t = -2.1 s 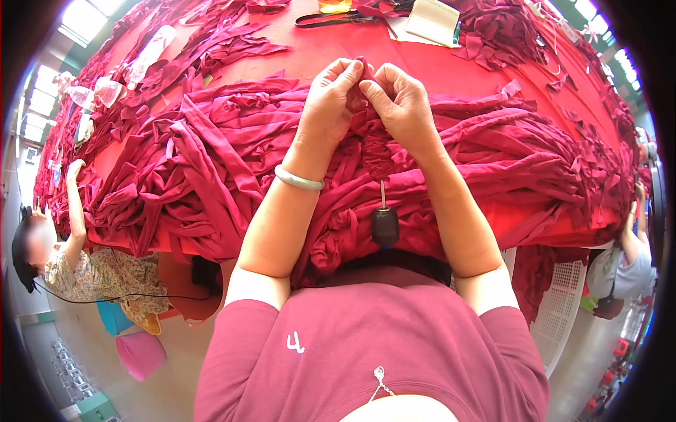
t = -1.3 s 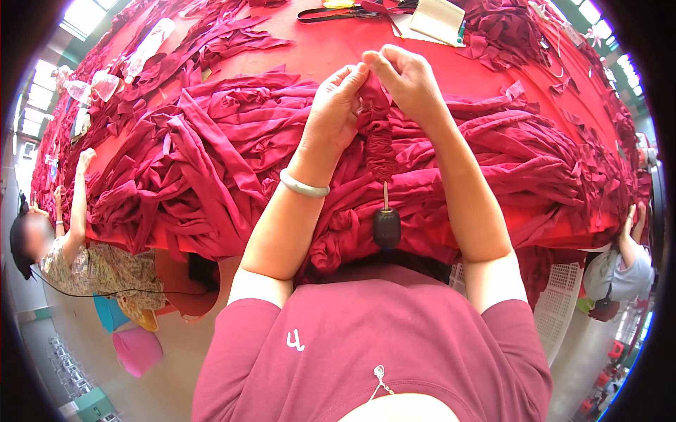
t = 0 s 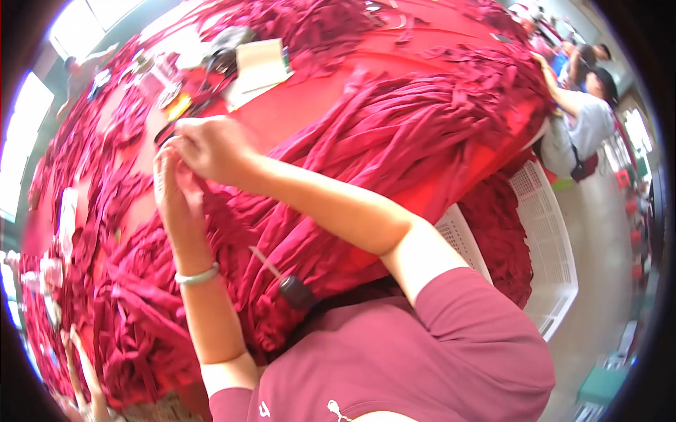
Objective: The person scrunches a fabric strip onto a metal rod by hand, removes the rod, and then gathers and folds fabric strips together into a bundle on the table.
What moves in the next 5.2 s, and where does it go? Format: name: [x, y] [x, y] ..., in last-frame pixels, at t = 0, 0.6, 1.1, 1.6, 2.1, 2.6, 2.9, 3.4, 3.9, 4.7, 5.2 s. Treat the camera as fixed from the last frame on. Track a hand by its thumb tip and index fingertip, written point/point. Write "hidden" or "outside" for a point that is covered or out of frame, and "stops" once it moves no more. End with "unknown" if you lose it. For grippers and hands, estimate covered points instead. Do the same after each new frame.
long crimson fabric strip: [214, 206] [138, 104] [287, 109] [335, 148] hidden hidden hidden hidden hidden hidden hidden
left hand: [173, 159]/[175, 146] [58, 241]/[53, 236] [121, 245]/[116, 239] [171, 236]/[164, 226] [287, 362]/[271, 341] outside outside outside outside outside outside
right hand: [175, 143]/[185, 144] outside [470, 43]/[470, 42] [497, 67]/[495, 67] [491, 197]/[485, 192] outside outside outside [506, 282]/[488, 284] [384, 256]/[378, 261] [380, 218]/[380, 222]

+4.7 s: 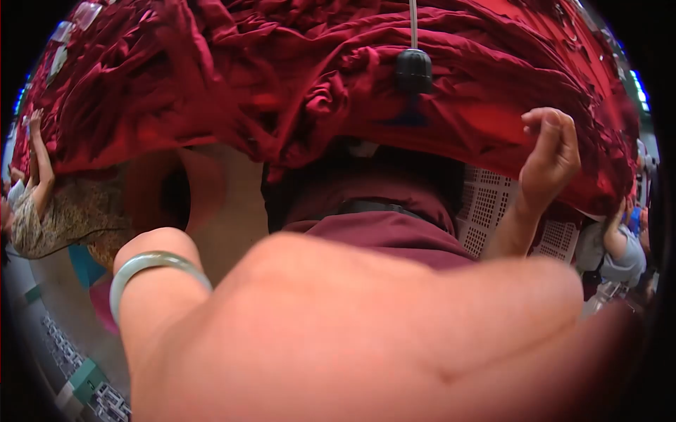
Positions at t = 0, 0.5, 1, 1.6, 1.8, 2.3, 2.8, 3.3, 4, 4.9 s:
left hand: [288, 228]/[315, 128] outside unknown
right hand: [551, 113]/[537, 114] [520, 103]/[512, 109] [517, 105]/[514, 112] [455, 128]/[482, 74] [455, 112]/[465, 69] [480, 71]/[485, 35] [544, 165]/[542, 164] [571, 161]/[565, 167] [539, 95]/[545, 95] [602, 112]/[600, 116]

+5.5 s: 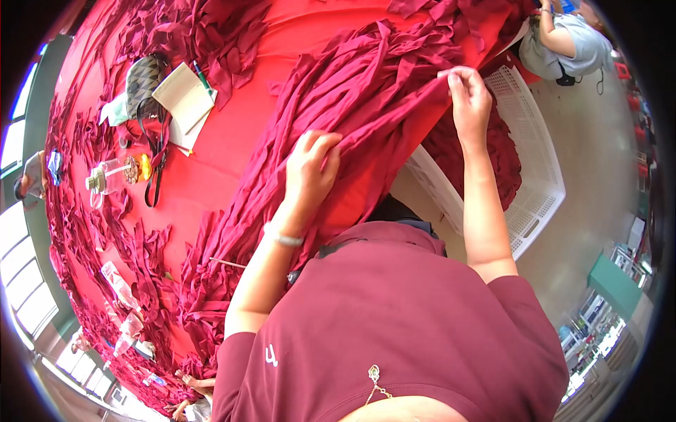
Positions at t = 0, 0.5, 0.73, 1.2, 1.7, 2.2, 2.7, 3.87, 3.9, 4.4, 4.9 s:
bundle of crimson fabric strips: [386, 114] [405, 79] [341, 120] [304, 160] [190, 260] [244, 226] [231, 251] [295, 171] [296, 170] [301, 164] [282, 216]
left hand: [337, 151]/[338, 140] [412, 90]/[417, 103] [332, 104]/[354, 109] [276, 144]/[292, 147] [118, 267]/[126, 265] [184, 211]/[202, 205] [181, 242]/[196, 237] [273, 157]/[281, 150] [275, 159]/[281, 152] [293, 158]/[298, 154] [295, 218]/[286, 196]
right hand: [452, 75]/[448, 74] [421, 46]/[415, 58] [374, 48]/[385, 55] [339, 156]/[344, 149] [422, 85]/[429, 99] [430, 90]/[431, 98] [406, 90]/[408, 101] [405, 87]/[406, 80] [421, 67]/[425, 61] [423, 50]/[422, 46] [305, 129]/[300, 140]

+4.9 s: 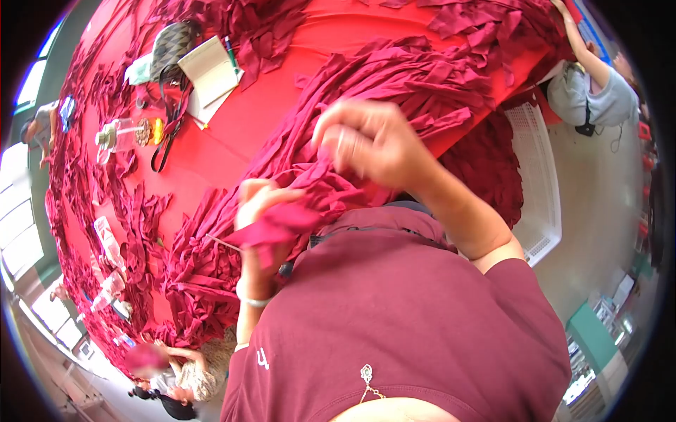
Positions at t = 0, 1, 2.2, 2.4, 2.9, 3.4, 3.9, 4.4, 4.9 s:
bundle of crimson fabric strips: [290, 213] [235, 175] [302, 104] [301, 126] [285, 151] [273, 157] [275, 146] [286, 109] [269, 142]
left hand: [301, 216]/[296, 193] [245, 181]/[249, 178] [300, 110]/[298, 79] [326, 128]/[323, 99] [279, 150]/[280, 147] [259, 149]/[262, 147] [273, 130]/[276, 123] [298, 92]/[296, 95] [258, 132]/[256, 112]
right hand: [329, 137]/[322, 145] [248, 151]/[252, 141] [357, 51]/[358, 48] [308, 106]/[310, 99] [413, 36]/[415, 33] [393, 60]/[395, 51] [373, 39]/[380, 33] [356, 92]/[354, 83] [293, 136]/[296, 116]

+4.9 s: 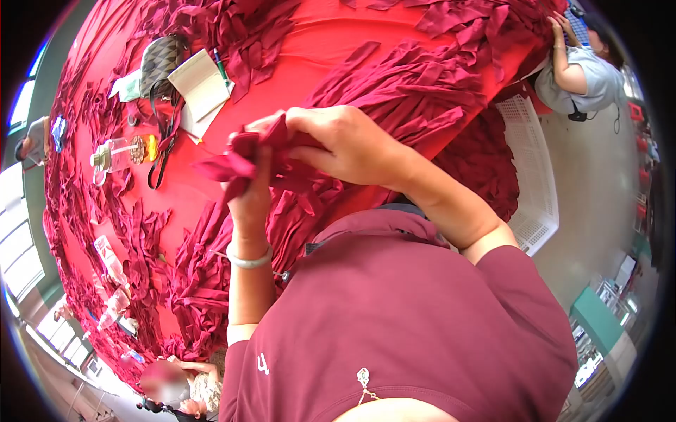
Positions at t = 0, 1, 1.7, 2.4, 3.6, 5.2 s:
bundle of crimson fabric strips: [269, 160] [309, 173] [326, 156] [304, 197] [293, 188] [305, 198]
left hand: [257, 150]/[253, 130] [303, 162]/[305, 143] [332, 162]/[341, 159] [282, 189]/[281, 182] [268, 185]/[266, 182] [301, 204]/[297, 185]
right hand: [293, 155]/[294, 134] [411, 117]/[415, 107] [438, 65]/[445, 65] [333, 160]/[329, 148] [445, 78]/[449, 78] [362, 151]/[362, 151]

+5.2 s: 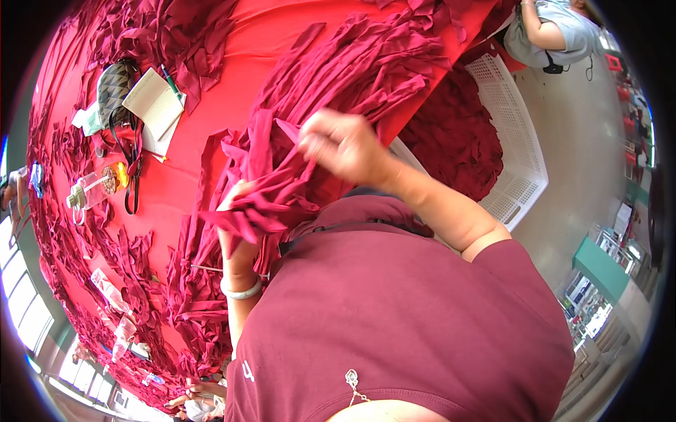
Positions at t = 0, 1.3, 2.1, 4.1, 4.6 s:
bundle of crimson fabric strips: [262, 200] [255, 196] [277, 183] [270, 174] [264, 173]
left hand: [259, 208]/[251, 189] [229, 203]/[226, 199] [283, 190]/[286, 185] [270, 195]/[263, 187] [263, 192]/[256, 193]
right hand: [308, 142]/[308, 142] [416, 81]/[422, 80] [337, 72]/[333, 72] [372, 27]/[381, 20] [372, 24]/[376, 21]

